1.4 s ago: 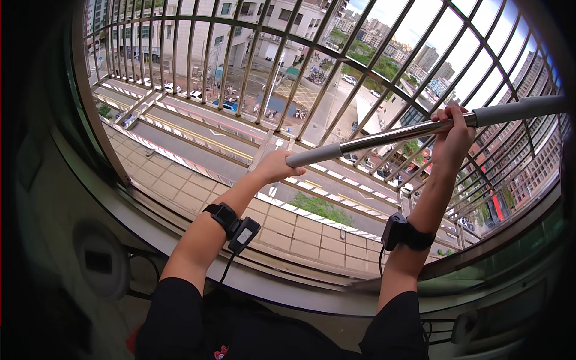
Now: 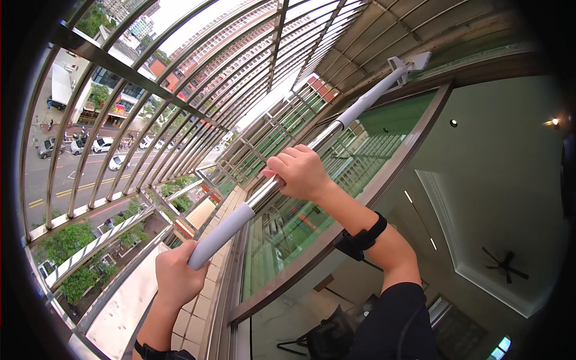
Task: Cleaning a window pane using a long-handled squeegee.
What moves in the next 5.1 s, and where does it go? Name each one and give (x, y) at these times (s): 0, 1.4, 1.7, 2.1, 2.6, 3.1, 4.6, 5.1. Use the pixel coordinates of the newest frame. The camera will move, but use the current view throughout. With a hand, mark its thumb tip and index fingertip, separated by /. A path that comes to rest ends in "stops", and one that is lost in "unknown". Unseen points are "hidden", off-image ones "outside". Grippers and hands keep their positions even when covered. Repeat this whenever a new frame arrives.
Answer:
long-handled grey and chrome squeegee: (340, 124) (388, 1) (420, 56) (388, 114) (323, 152) (289, 167) (285, 163) (282, 163)
right hand: (278, 170)/(276, 168) (338, 0)/outside (336, 23)/(344, 21) (281, 143)/(285, 144) (265, 230)/(280, 213) (210, 240)/(210, 244) (187, 237)/(194, 248) (184, 239)/(191, 250)

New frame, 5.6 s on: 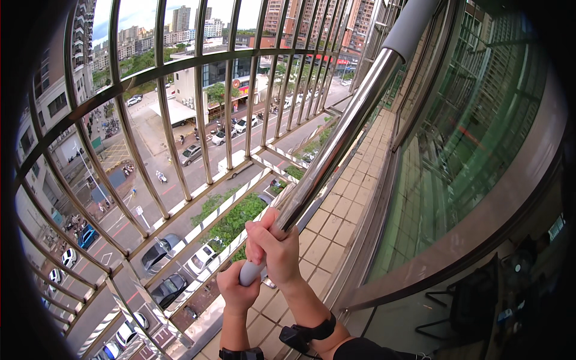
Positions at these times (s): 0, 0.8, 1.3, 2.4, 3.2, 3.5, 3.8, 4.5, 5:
long-handled grey and chrome squeegee: (392, 54) (401, 53) (405, 53) (398, 54) (418, 104) (320, 166) (240, 346) hidden hidden
left hand: (257, 270)/(250, 262) (259, 269)/(252, 261) (262, 270)/(257, 262) (265, 271)/(258, 260) (252, 359)/(242, 352) outside outside unknown
right hand: (250, 220)/(263, 236) (253, 221)/(267, 233) (261, 218)/(271, 230) (262, 218)/(273, 228) (498, 49)/outside unknown

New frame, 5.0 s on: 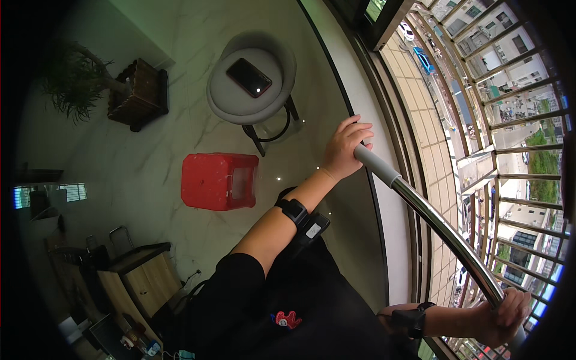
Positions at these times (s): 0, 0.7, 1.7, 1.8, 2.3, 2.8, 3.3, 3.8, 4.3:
long-handled grey and chrome squeegee: (498, 301) (495, 298) (489, 303) (491, 301) (486, 305) (474, 303) (457, 281) (467, 242) (516, 315)
left hand: (368, 142)/(370, 135) (366, 139)/(369, 133) (363, 137)/(366, 131) (363, 137)/(367, 130) (361, 136)/(366, 129) (358, 138)/(362, 130) (361, 135)/(365, 126) (360, 137)/(361, 123) (490, 245)/(483, 238)
right hand: (519, 318)/(517, 316) (514, 316)/(511, 314) (508, 320)/(508, 316) (511, 317)/(511, 313) (506, 322)/(505, 319) (503, 320)/(502, 315) (503, 309)/(505, 304) (514, 270)/(514, 265) unknown

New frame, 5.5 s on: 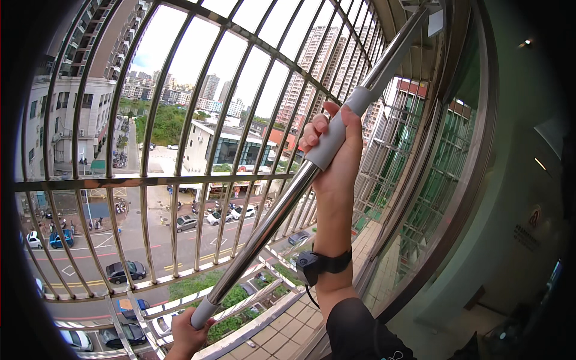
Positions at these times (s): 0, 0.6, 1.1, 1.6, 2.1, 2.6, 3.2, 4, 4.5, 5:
long-handled grey and chrome squeegee: (320, 157) (313, 158) (311, 126) (366, 107) (331, 116) (321, 109) (336, 110) (340, 103) (344, 75) (321, 70)
left hand: (211, 319)/(204, 313) (229, 285)/(218, 282) (207, 298)/(197, 275) (202, 345)/(194, 325) (204, 348)/(194, 327) (202, 344)/(196, 327) (205, 345)/(196, 327) (204, 345)/(196, 326) (205, 344)/(198, 326) (210, 338)/(187, 316)
right hand: (350, 106)/(326, 105) (322, 119)/(323, 123) (309, 102)/(314, 107) (364, 83)/(370, 87) (330, 96)/(337, 92) (320, 85)/(335, 77) (334, 89)/(340, 86) (338, 79)/(341, 85) (339, 58)/(345, 59) (318, 37)/(330, 45)

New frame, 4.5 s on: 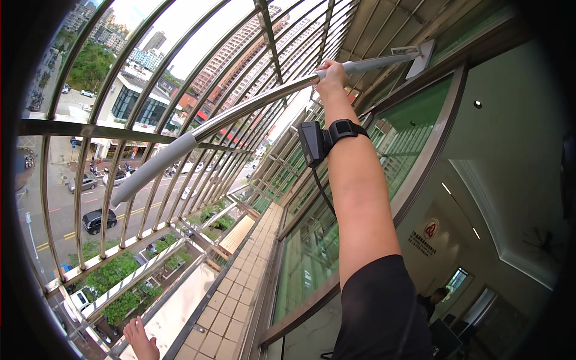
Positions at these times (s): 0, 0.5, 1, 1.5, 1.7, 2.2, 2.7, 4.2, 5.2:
long-handled grey and chrome squeegee: (322, 75) (309, 63) (287, 63) (288, 56) (285, 51) (288, 58) (261, 33) outside hidden
left hand: (149, 338)/(137, 318) (152, 330)/(124, 308) (99, 296)/(63, 286) (70, 192)/(51, 150) (60, 201)/(40, 162) (149, 174)/(139, 124) (126, 148)/(110, 147) (86, 143)/(76, 151) unknown
right hand: (326, 59)/(329, 62) (324, 35)/(327, 46) (313, 29)/(310, 40) (326, 19)/(316, 34) (324, 13)/(315, 30) (328, 16)/(318, 33) outside/(308, 10) outside unknown

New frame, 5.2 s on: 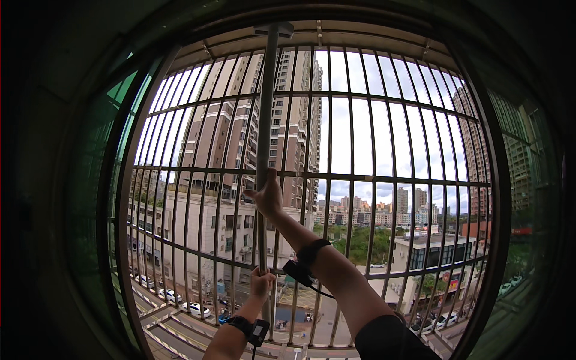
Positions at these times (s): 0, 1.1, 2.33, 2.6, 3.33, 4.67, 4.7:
long-handled grey and chrome squeegee: (262, 184) (314, 170) (326, 182) (363, 179) (339, 161) (437, 206) (439, 207)
left hand: (273, 274)/(268, 271) (277, 248)/(277, 243) (319, 269)/(316, 268) (324, 254)/(322, 252) (293, 241)/(289, 238) (366, 310)/(369, 287) (367, 309)/(370, 287)
right hand: (245, 188)/(264, 167) (307, 151)/(321, 143) (314, 172)/(326, 158) (355, 160)/(370, 151) (336, 144)/(351, 138) (453, 170)/(457, 171) (455, 171)/(458, 172)

